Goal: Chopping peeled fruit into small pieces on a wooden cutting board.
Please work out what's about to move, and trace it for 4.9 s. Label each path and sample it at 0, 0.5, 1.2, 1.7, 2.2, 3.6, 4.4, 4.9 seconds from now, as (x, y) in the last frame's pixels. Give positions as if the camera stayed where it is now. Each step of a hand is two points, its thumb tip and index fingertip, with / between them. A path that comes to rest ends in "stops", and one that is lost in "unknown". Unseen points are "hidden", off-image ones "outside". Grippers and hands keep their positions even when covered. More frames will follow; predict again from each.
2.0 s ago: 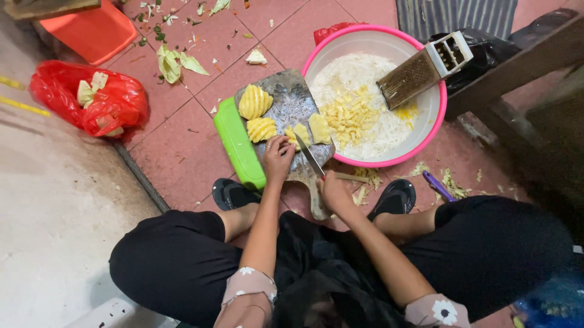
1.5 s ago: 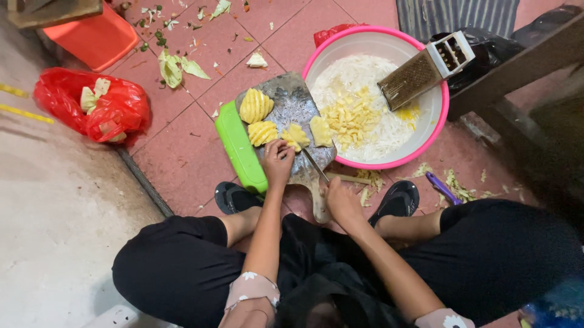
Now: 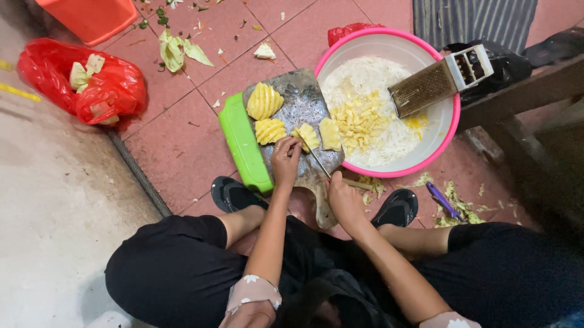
red-handled kitchen knife: (318, 162) (306, 147) (315, 160) (314, 162) (310, 158) (339, 159) (355, 155) (354, 154)
small peeled pineapple piece: (306, 137) (306, 131) (307, 134) (310, 134) (315, 142) (320, 142) (310, 121) (289, 116)
left hand: (300, 143)/(299, 140) (300, 143)/(299, 139) (306, 148)/(299, 140) (306, 150)/(297, 143) (302, 149)/(295, 144) (323, 161)/(303, 127) (300, 127)/(296, 105) (315, 133)/(317, 132)
right hand: (327, 184)/(336, 188) (318, 168)/(327, 170) (320, 180)/(330, 184) (320, 185)/(329, 187) (320, 182)/(326, 182) (343, 185)/(350, 190) (356, 181)/(360, 186) (354, 180)/(360, 184)

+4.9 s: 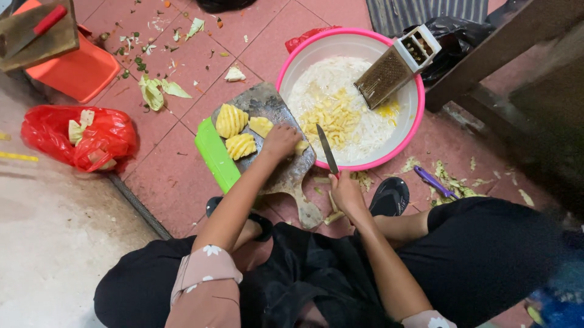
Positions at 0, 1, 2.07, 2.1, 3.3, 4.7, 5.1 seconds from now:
red-handled kitchen knife: (328, 152) (306, 161) (296, 159) (295, 158) (290, 143) (289, 155) (315, 147)
worn wooden paddle cutting board: (270, 141) (270, 141) (270, 141) (270, 141) (247, 142) (264, 146) (264, 146)
flat pineapple slice: (299, 144) (285, 147) (282, 145) (282, 145) (254, 151) (260, 151) (271, 150)
left hand: (294, 140)/(296, 138) (289, 157)/(283, 139) (286, 152)/(280, 143) (286, 152)/(280, 143) (265, 151)/(255, 142) (272, 159)/(258, 145) (282, 155)/(271, 142)
right hand: (331, 177)/(340, 181) (315, 187)/(322, 188) (307, 184)/(315, 184) (306, 183)/(314, 183) (293, 165)/(302, 167) (301, 175)/(311, 176) (305, 175)/(317, 175)

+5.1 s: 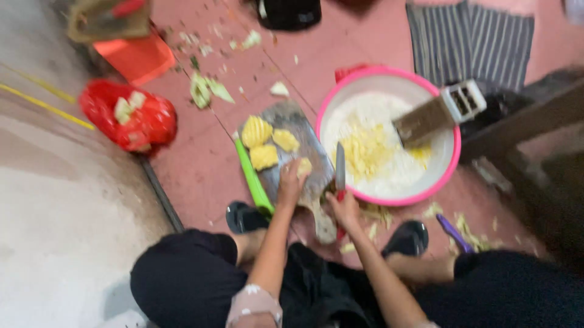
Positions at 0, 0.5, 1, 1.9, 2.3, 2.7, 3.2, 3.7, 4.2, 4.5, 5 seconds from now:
red-handled kitchen knife: (340, 171) (340, 187) (334, 192) (328, 184) (325, 181) (319, 180) (321, 177) (317, 183) (316, 180) (317, 179) (312, 178)
flat pineapple slice: (304, 167) (312, 184) (308, 181) (306, 168) (303, 164) (303, 163) (303, 161) (300, 164) (300, 163) (296, 163) (295, 164)
left hand: (309, 174)/(300, 160) (310, 191)/(307, 175) (309, 190)/(300, 175) (306, 177)/(302, 163) (303, 172)/(300, 159) (304, 168)/(302, 159) (303, 169)/(301, 160) (301, 170)/(299, 161) (300, 171)/(298, 162) (297, 171)/(292, 161) (298, 169)/(294, 160)
right hand: (328, 196)/(338, 198) (333, 212)/(336, 212) (336, 214)/(344, 213) (333, 203)/(341, 207) (331, 200)/(339, 203) (328, 201)/(335, 204) (328, 197)/(337, 199) (326, 202)/(336, 205) (322, 197)/(333, 200) stops

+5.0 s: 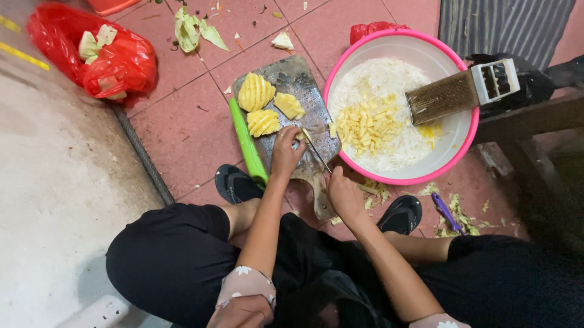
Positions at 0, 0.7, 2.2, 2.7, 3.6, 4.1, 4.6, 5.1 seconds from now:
red-handled kitchen knife: (318, 154) (329, 155) (330, 164) (407, 122) (331, 148) (329, 150) (332, 157) (325, 155)
small peeled pineapple piece: (289, 106) (289, 106) (289, 106) (293, 109) (306, 129) stops
flat pineapple slice: (301, 136) (302, 138) (314, 142) hidden hidden hidden hidden hidden
left hand: (303, 141)/(300, 131) (302, 142)/(299, 135) (299, 122)/(303, 116) (291, 105)/(298, 105) (309, 143)/(299, 124) (310, 140)/(308, 126) stops
right hand: (327, 178)/(336, 181) (336, 182)/(346, 186) (333, 186)/(340, 190) (395, 149)/(394, 154) (337, 171)/(345, 176) (334, 174)/(342, 180) (339, 180)/(348, 184) (332, 178)/(341, 183)

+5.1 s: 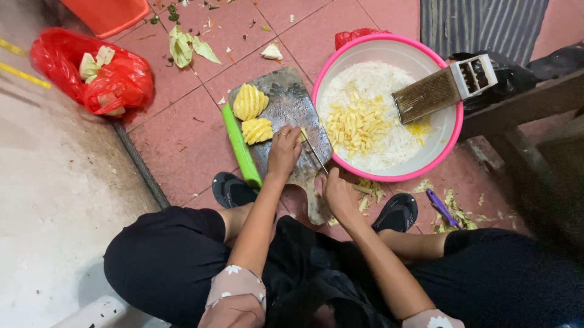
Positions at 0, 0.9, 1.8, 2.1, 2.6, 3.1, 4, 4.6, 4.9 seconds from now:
red-handled kitchen knife: (316, 155) (326, 150) (322, 158) (312, 155) (318, 168) (311, 156) (313, 159) (306, 150) (312, 163)
left hand: (300, 143)/(301, 130) (297, 143)/(296, 133) (297, 142)/(294, 133) (296, 143)/(295, 133) (294, 142)/(294, 134) (294, 142)/(294, 134) (294, 145)/(292, 138) stops
right hand: (323, 178)/(332, 183) (331, 171)/(340, 177) (332, 185)/(341, 190) (321, 178)/(330, 181) (327, 194)/(336, 195) (319, 178)/(329, 181) (323, 183)/(333, 186) (316, 171)/(326, 175) (323, 187)/(332, 189)

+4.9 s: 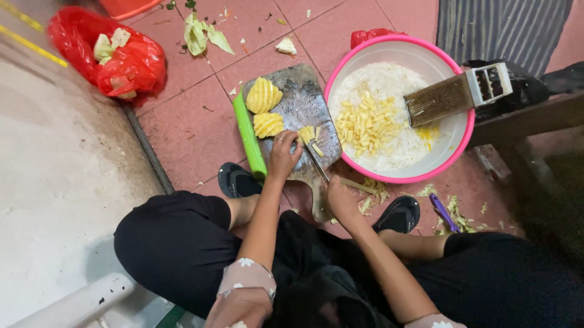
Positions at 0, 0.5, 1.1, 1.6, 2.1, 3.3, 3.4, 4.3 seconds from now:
red-handled kitchen knife: (316, 162) (313, 159) (397, 141) (322, 155) (312, 156) (312, 164) (315, 170) (295, 136)
squarish ridged pineapple chunk: (268, 125) (268, 126) (292, 133) stops
left hand: (299, 143)/(298, 136) (269, 136)/(258, 117) (295, 144)/(282, 122) (295, 149)/(286, 127) (294, 153)/(286, 131) (297, 147)/(292, 134) stops
right hand: (325, 186)/(334, 189) (322, 179)/(330, 182) (387, 165)/(390, 170) (324, 180)/(330, 178) (317, 182)/(322, 182) (320, 183)/(328, 184) (325, 195)/(334, 198) (302, 160)/(311, 161)

